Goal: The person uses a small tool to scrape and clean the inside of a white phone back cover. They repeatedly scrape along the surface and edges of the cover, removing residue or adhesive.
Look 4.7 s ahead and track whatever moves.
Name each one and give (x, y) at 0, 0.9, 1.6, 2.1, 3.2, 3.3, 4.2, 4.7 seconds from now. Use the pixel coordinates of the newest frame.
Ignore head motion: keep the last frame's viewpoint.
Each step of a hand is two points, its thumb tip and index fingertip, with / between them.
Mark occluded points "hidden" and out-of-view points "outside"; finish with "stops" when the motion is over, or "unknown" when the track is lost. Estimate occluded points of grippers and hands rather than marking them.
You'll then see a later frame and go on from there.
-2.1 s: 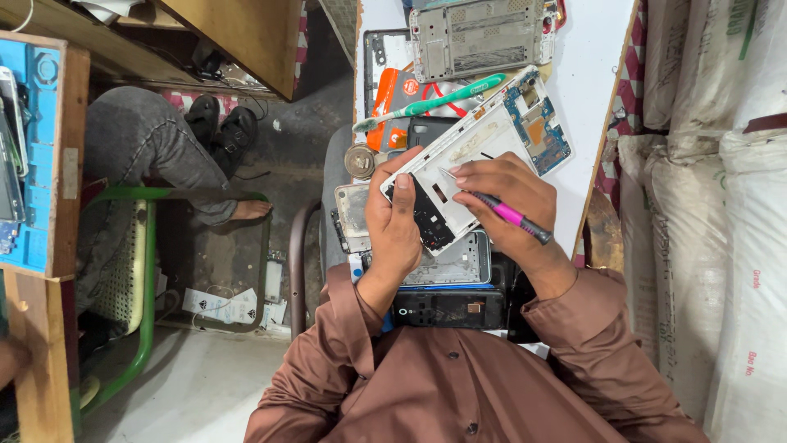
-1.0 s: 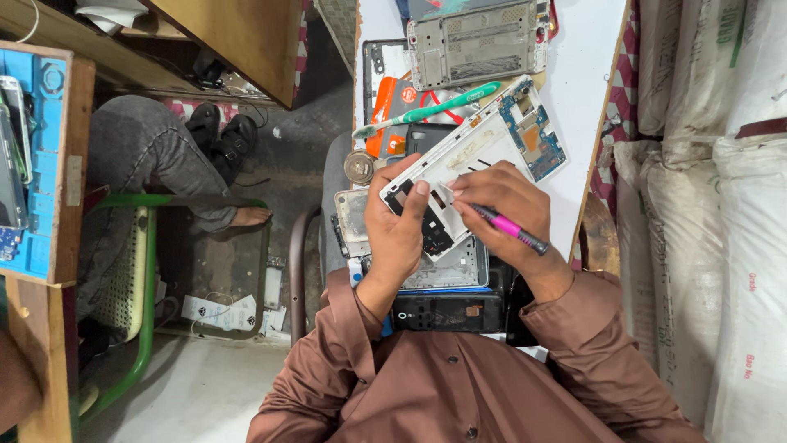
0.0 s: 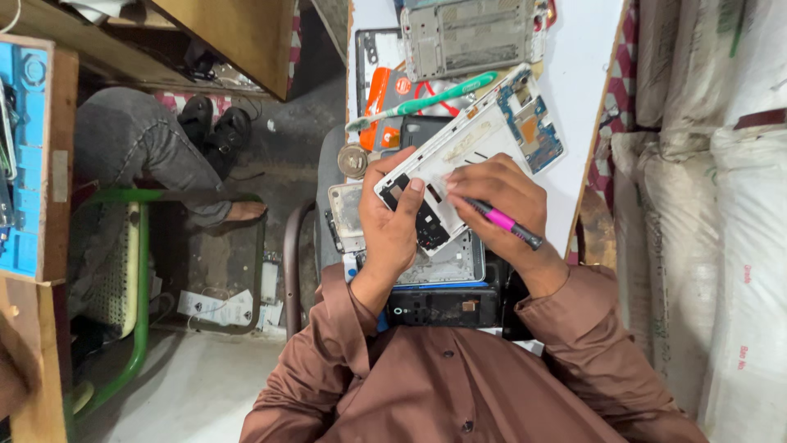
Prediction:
white phone frame with blue circuit board: (469, 158) (467, 160) (464, 177) (464, 181) (463, 184) (465, 183) (467, 190) (470, 189)
pink and black screwdriver: (498, 218) (498, 224) (463, 256) (471, 271) (472, 259) (471, 270) (469, 262) (485, 236)
left hand: (418, 181)/(409, 157) (398, 180)/(406, 161) (396, 189)/(409, 169) (394, 190)/(409, 171) (397, 190)/(406, 172) (397, 189)/(406, 171) (401, 190)/(408, 174) (415, 196)/(417, 176)
right hand: (450, 198)/(455, 188) (450, 208)/(453, 200) (436, 236)/(416, 217) (429, 248)/(419, 225) (446, 235)/(433, 229) (437, 247)/(424, 240) (439, 228)/(426, 220) (451, 197)/(452, 187)

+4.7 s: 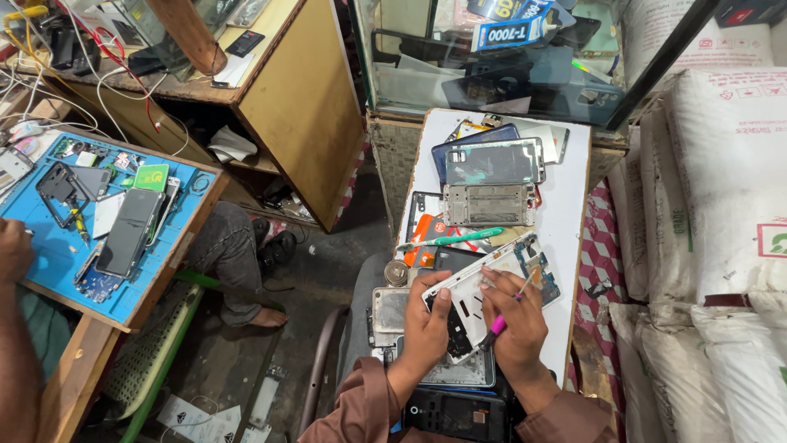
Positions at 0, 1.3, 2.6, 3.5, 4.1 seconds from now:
pink and black screwdriver: (502, 321) (507, 299) (520, 289) (518, 296) (512, 299)
right hand: (477, 289)/(480, 279) (485, 284)/(493, 281) (490, 260)/(499, 258) (484, 277)/(497, 271) (486, 282)/(493, 276)

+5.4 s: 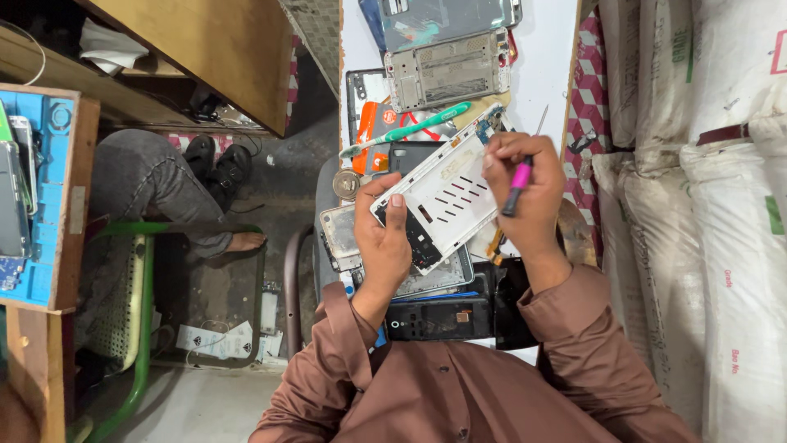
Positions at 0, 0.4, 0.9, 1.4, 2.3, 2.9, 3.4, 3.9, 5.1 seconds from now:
white phone frame with blue circuit board: (450, 190) (462, 192) (460, 193) (480, 194) (682, 341) (502, 211) (430, 219) (434, 208) (381, 197)
pink and black screwdriver: (523, 172) (613, 146) (702, 153) (726, 160) (683, 233) (652, 286) (604, 231) (571, 183) (562, 237)
left hand: (397, 197)/(394, 182) (401, 199)/(397, 182) (396, 201)/(391, 184) (418, 199)/(409, 183) (630, 282)/(633, 271) (448, 204)/(450, 186) (367, 218)/(372, 201) (359, 225)/(365, 207) (306, 210)/(316, 190)
right hand: (481, 152)/(500, 144) (577, 133)/(593, 127) (682, 123)/(694, 111) (727, 127)/(743, 111) unknown

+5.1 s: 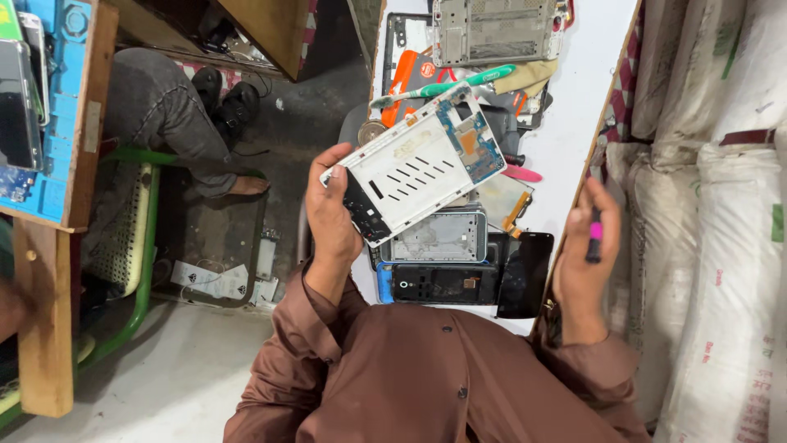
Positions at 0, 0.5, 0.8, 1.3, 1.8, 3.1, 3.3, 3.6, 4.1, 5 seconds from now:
white phone frame with blue circuit board: (414, 164) (439, 166) (453, 165) (481, 165) (491, 154) (488, 168) (486, 171) (483, 172) (484, 170) (491, 176)
pink and black screwdriver: (595, 228) (567, 238) (581, 237) (584, 195) (595, 204) (515, 231) (516, 231) (511, 229) (519, 229) (602, 198)
left hand: (337, 168)/(347, 148) (366, 165)/(373, 148) (384, 168)/(384, 147) (410, 154)/(421, 140) (438, 182)/(453, 163) (448, 190)/(447, 164) (448, 196)/(444, 162) (443, 196)/(438, 163) (438, 192)/(446, 156) (408, 173)/(443, 155)
right hand: (576, 208)/(589, 181) (545, 216)/(578, 188) (562, 213)/(590, 187) (556, 162)/(586, 142) (576, 183)/(599, 155) (494, 199)/(496, 183) (489, 203)/(491, 187) (488, 199)/(491, 186) (495, 202)/(504, 183) (585, 164)/(609, 135)

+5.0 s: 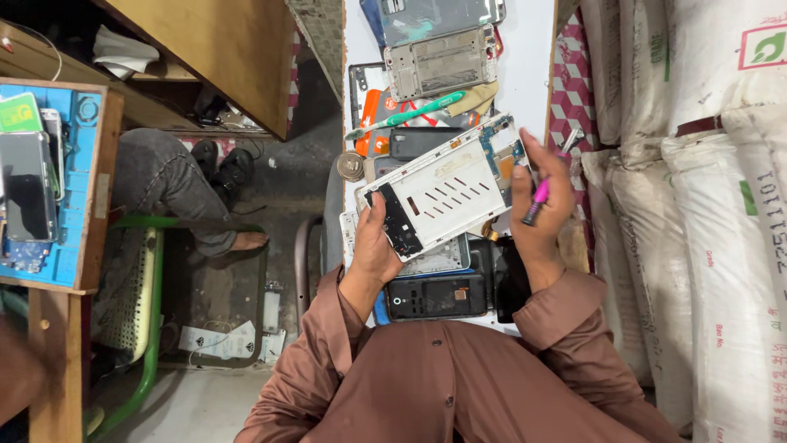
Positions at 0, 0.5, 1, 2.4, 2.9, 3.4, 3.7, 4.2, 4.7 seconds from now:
pink and black screwdriver: (544, 190) (545, 184) (544, 184) (492, 217) (478, 214) (480, 211) (488, 205) (478, 214) (480, 211)
left hand: (375, 194)/(407, 175) (413, 202)/(414, 181) (417, 203)/(418, 179) (410, 196)/(414, 176) (409, 195)/(413, 174) (415, 199)/(413, 171) stops
right hand: (523, 162)/(537, 135) (517, 157)/(533, 137) (519, 154)/(530, 138) (471, 198)/(461, 180) (454, 195)/(457, 184) (455, 195)/(457, 180) (460, 192)/(461, 179) (455, 198)/(457, 184) (454, 194)/(458, 183)

